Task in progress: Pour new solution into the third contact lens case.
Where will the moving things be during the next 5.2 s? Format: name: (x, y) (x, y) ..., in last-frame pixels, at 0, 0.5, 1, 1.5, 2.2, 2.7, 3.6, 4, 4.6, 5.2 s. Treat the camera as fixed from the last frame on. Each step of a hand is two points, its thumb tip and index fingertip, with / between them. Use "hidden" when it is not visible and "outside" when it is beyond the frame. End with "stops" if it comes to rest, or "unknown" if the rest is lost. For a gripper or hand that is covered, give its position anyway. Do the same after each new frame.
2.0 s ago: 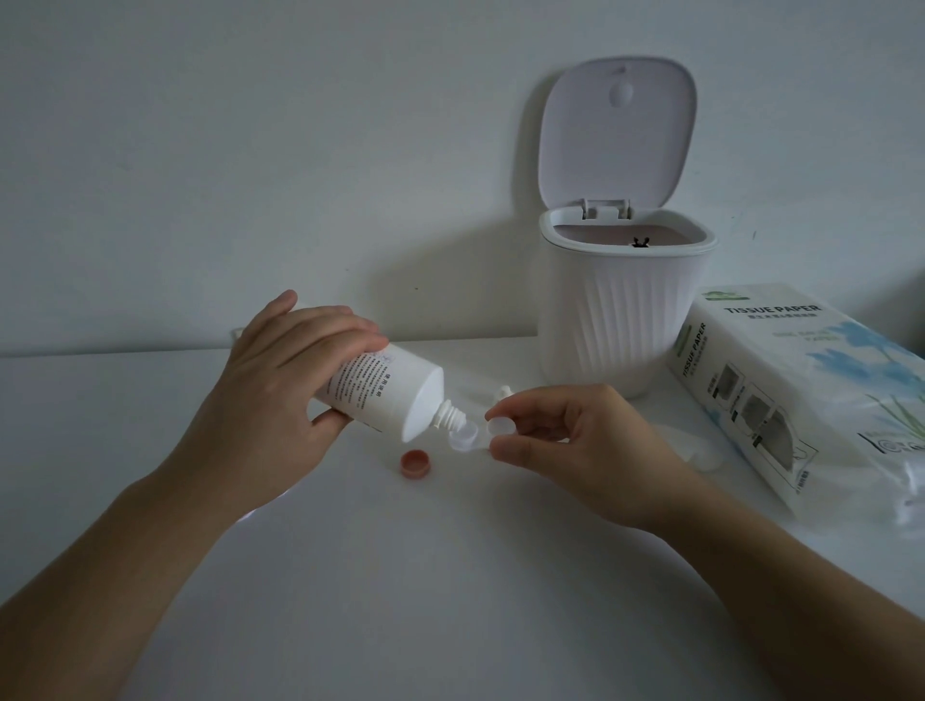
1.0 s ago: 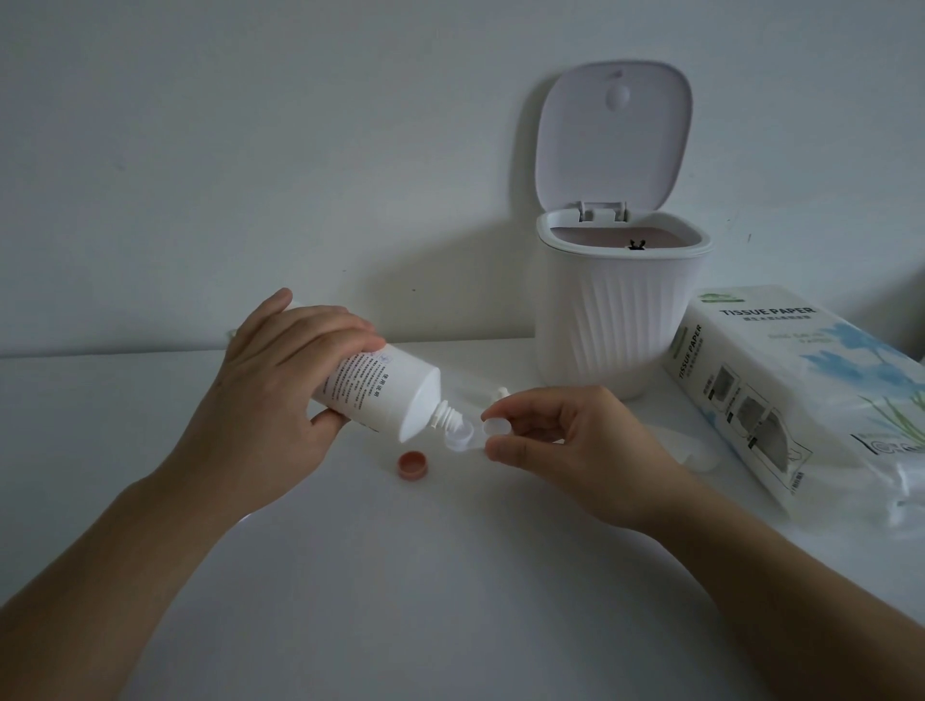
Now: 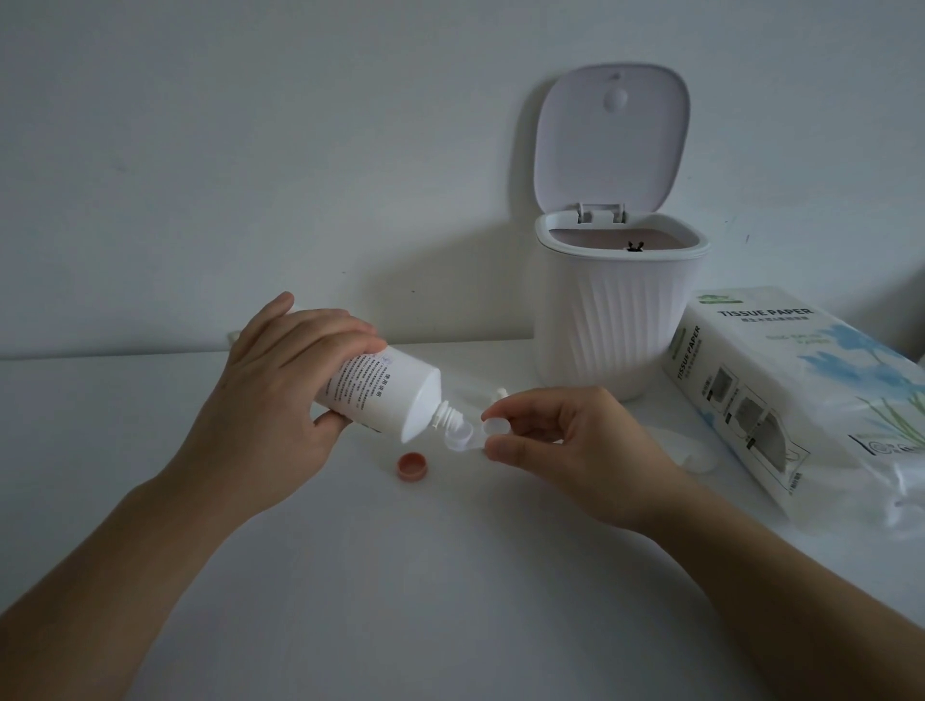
white contact lens solution bottle: (367, 386) (363, 376) (348, 365) (333, 356) (341, 361) (346, 360) (350, 378) (357, 394) (363, 408) (366, 405)
white contact lens case base: (478, 432) (478, 426) (477, 432) (472, 484) (482, 499) (470, 503) (462, 483) (478, 447) (476, 452) (476, 455)
left hand: (343, 414)/(375, 349) (357, 411)/(367, 337) (358, 411)/(346, 332) (357, 398)/(325, 325) (360, 398)/(333, 326) (363, 400)/(334, 324) (365, 424)/(349, 347) (359, 442)/(358, 346) (347, 446)/(364, 372) (344, 437)/(368, 367)
right hand: (487, 443)/(483, 419) (490, 439)/(487, 414) (490, 441)/(486, 414) (487, 492)/(475, 462) (492, 493)/(467, 460) (488, 485)/(490, 486) (474, 502)/(472, 477) (492, 466)/(488, 445) (493, 469)/(487, 456) (492, 470)/(485, 457)

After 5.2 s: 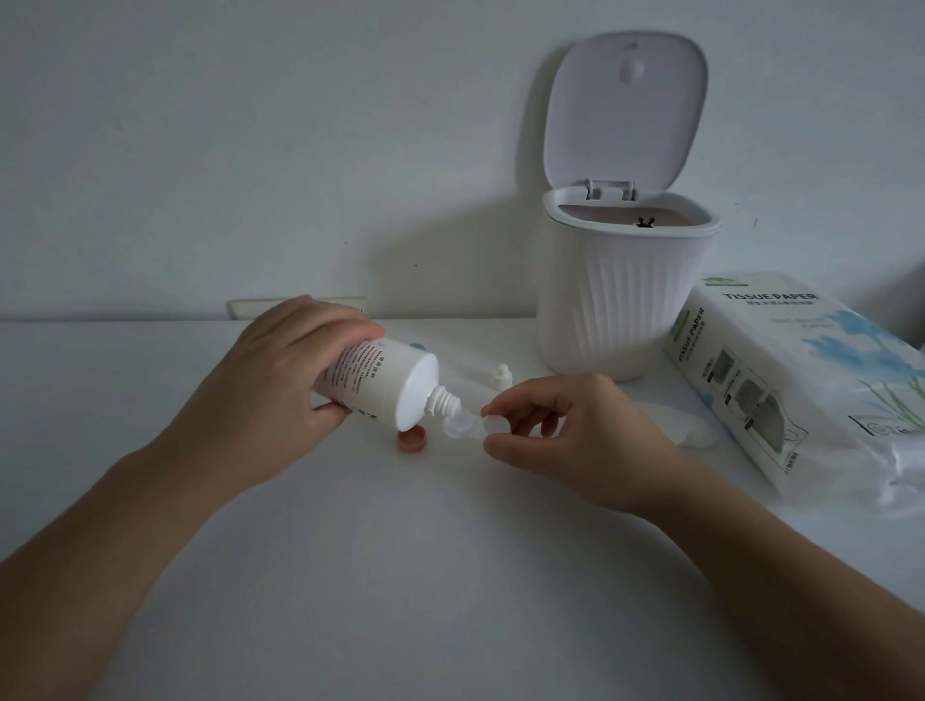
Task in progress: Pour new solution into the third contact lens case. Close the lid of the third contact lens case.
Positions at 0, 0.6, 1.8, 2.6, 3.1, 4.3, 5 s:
white contact lens solution bottle: (367, 376) (368, 377) (370, 377) (370, 372) (369, 376) (365, 350) (329, 331)
white contact lens case base: (477, 426) (475, 429) (475, 428) (479, 421) (477, 424) (482, 418) (488, 411)
left hand: (345, 407)/(371, 337) (344, 399)/(373, 337) (344, 399)/(373, 338) (350, 407)/(371, 332) (349, 403)/(372, 335) (363, 398)/(364, 315) (346, 340)/(321, 310)
right hand: (493, 442)/(487, 429) (489, 443)/(486, 426) (489, 442)/(486, 427) (494, 436)/(488, 425) (492, 439)/(488, 428) (499, 430)/(491, 423) (502, 421)/(490, 402)

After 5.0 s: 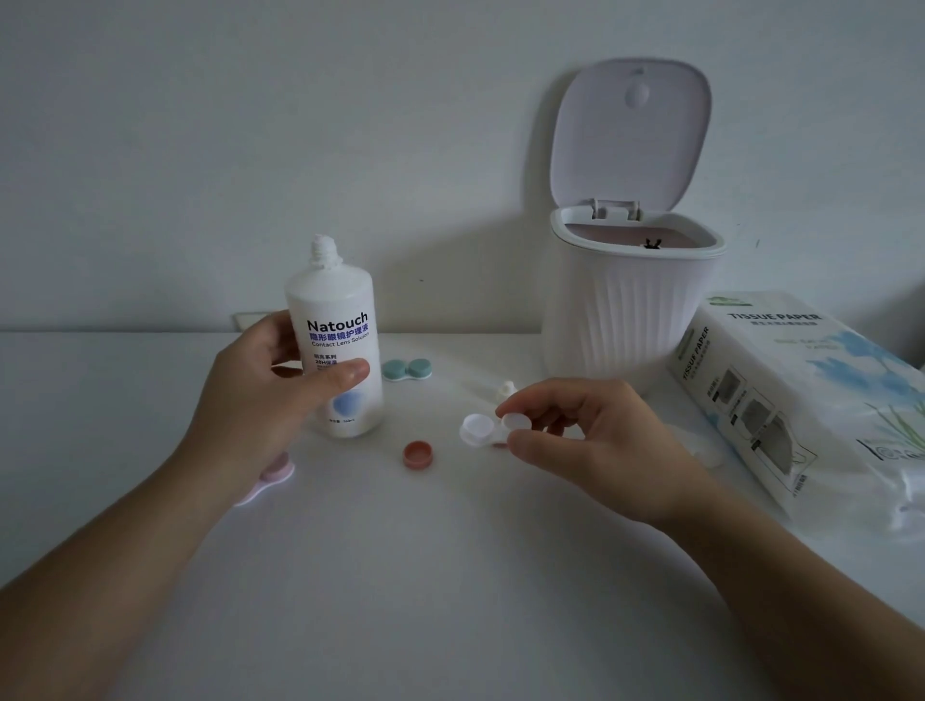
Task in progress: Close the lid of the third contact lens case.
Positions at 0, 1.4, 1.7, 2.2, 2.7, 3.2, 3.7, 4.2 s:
white contact lens case base: (496, 429) (477, 450) (467, 449) (456, 455) stops
coral red lens case lid: hidden hidden (498, 432) (495, 431) (515, 407) (475, 445) stops
left hand: (355, 356)/(329, 326) (473, 474)/(469, 446) (461, 469)/(457, 444) (451, 472)/(443, 452) (454, 473)/(445, 453) (449, 472)/(444, 453) (459, 477)/(453, 452) (452, 472)/(455, 445)
right hand: (510, 439)/(499, 421) (493, 460)/(480, 438) (524, 405)/(521, 413) (488, 437)/(499, 428) (510, 417)/(514, 408) (480, 461)/(461, 426) (478, 472)/(456, 437) (465, 481)/(479, 440)

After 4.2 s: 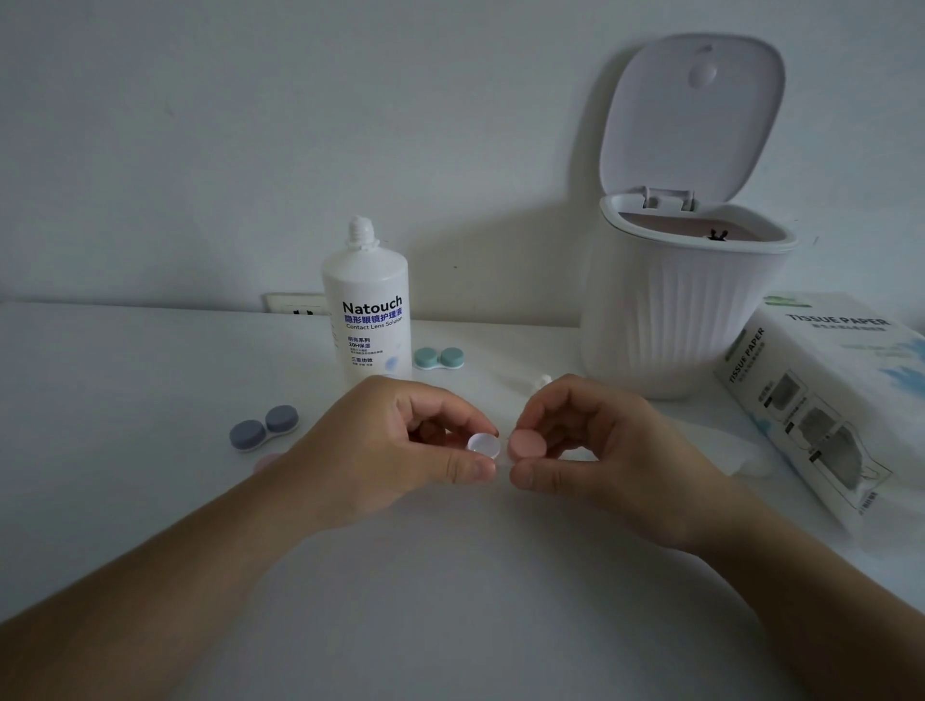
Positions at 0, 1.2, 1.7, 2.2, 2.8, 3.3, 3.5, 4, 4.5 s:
right hand: (509, 479)/(522, 435) (525, 456)/(503, 407) (515, 477)/(520, 429) (523, 485)/(508, 416) (514, 485)/(521, 437) (515, 496)/(505, 424) (517, 472)/(509, 433) (516, 472)/(508, 424) (519, 463)/(517, 444)

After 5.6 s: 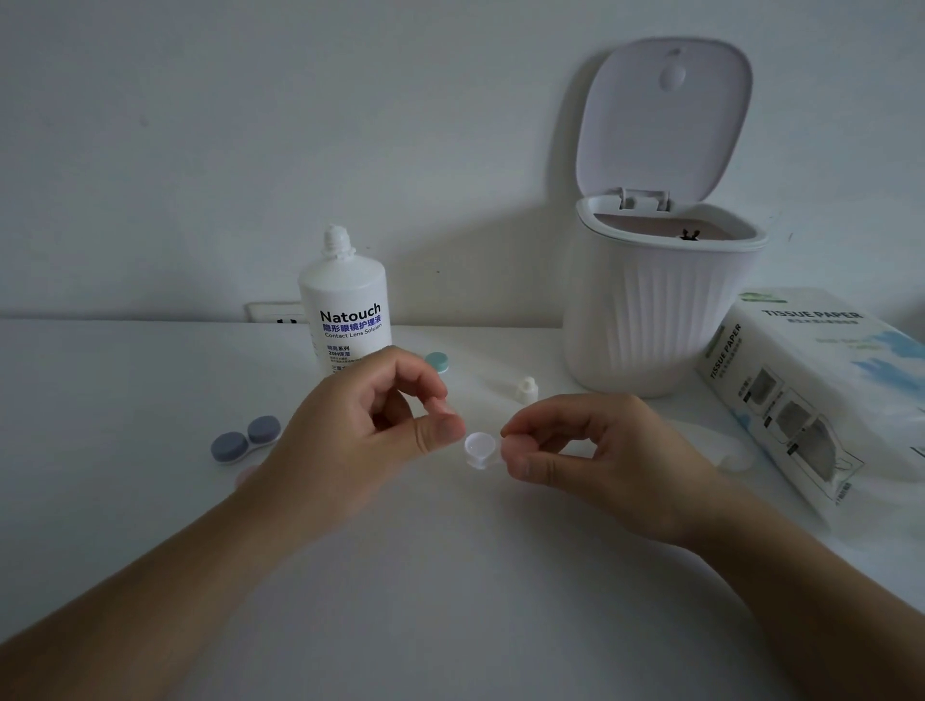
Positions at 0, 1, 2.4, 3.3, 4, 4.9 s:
white contact lens case base: (499, 452) (496, 451) (495, 453) (488, 458) (488, 466) (370, 465)
coral red lens case lid: (519, 449) (516, 447) (515, 448) (508, 453) (509, 462) (389, 455)
coral red lens case lid: (439, 411) (477, 442) (475, 446) (468, 451) (468, 462) (352, 457)
left hand: (459, 420)/(444, 398) (485, 465)/(479, 431) (491, 480)/(471, 422) (495, 480)/(469, 453) (484, 491)/(472, 460) (365, 481)/(367, 445)
right hand: (509, 465)/(506, 446) (504, 463)/(499, 441) (503, 464)/(496, 441) (497, 473)/(490, 447) (499, 483)/(492, 454) (515, 452)/(516, 443)

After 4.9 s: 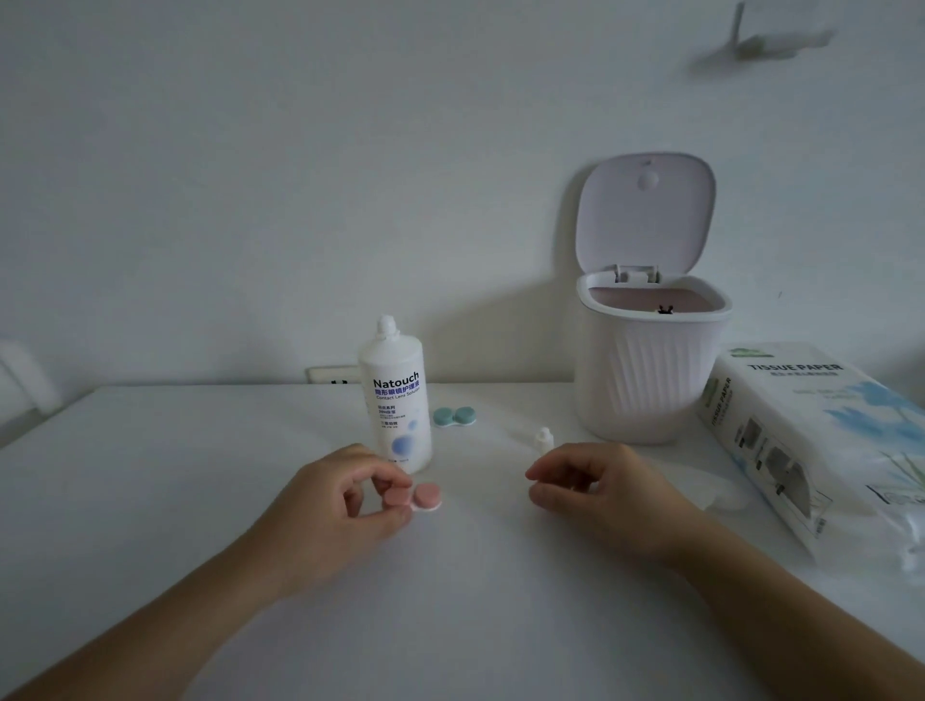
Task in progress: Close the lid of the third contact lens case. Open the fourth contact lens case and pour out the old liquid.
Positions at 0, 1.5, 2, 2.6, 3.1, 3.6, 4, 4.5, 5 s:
white contact lens case base: (412, 502) (359, 513) stops
coral red lens case lid: (426, 494) (372, 503) (374, 500) (377, 496) (377, 496) hidden hidden hidden hidden
coral red lens case lid: (397, 496) (340, 513) (345, 511) (352, 509) stops
teal contact lens case: (454, 416) (452, 415) (507, 473) (519, 493) (511, 493) (513, 486) stops
teal lens case lid: (465, 415) hidden (521, 472) (533, 491) (524, 493) (524, 482) (524, 479) (528, 481) (541, 453)
left hand: (408, 516)/(409, 486) (361, 506)/(362, 497) (452, 505)/(449, 460) (521, 516)/(517, 489) (515, 506)/(522, 486) (523, 509)/(521, 477) (519, 503)/(520, 475) (518, 506)/(523, 478) (515, 499)/(515, 481)
right hand: (530, 492)/(531, 484) (460, 422)/(471, 415) (512, 487)/(525, 480) (530, 519)/(536, 498) (530, 519)/(526, 504) (538, 508)/(519, 459) (532, 503)/(514, 458) (526, 501)/(517, 476) (547, 467)/(529, 445)

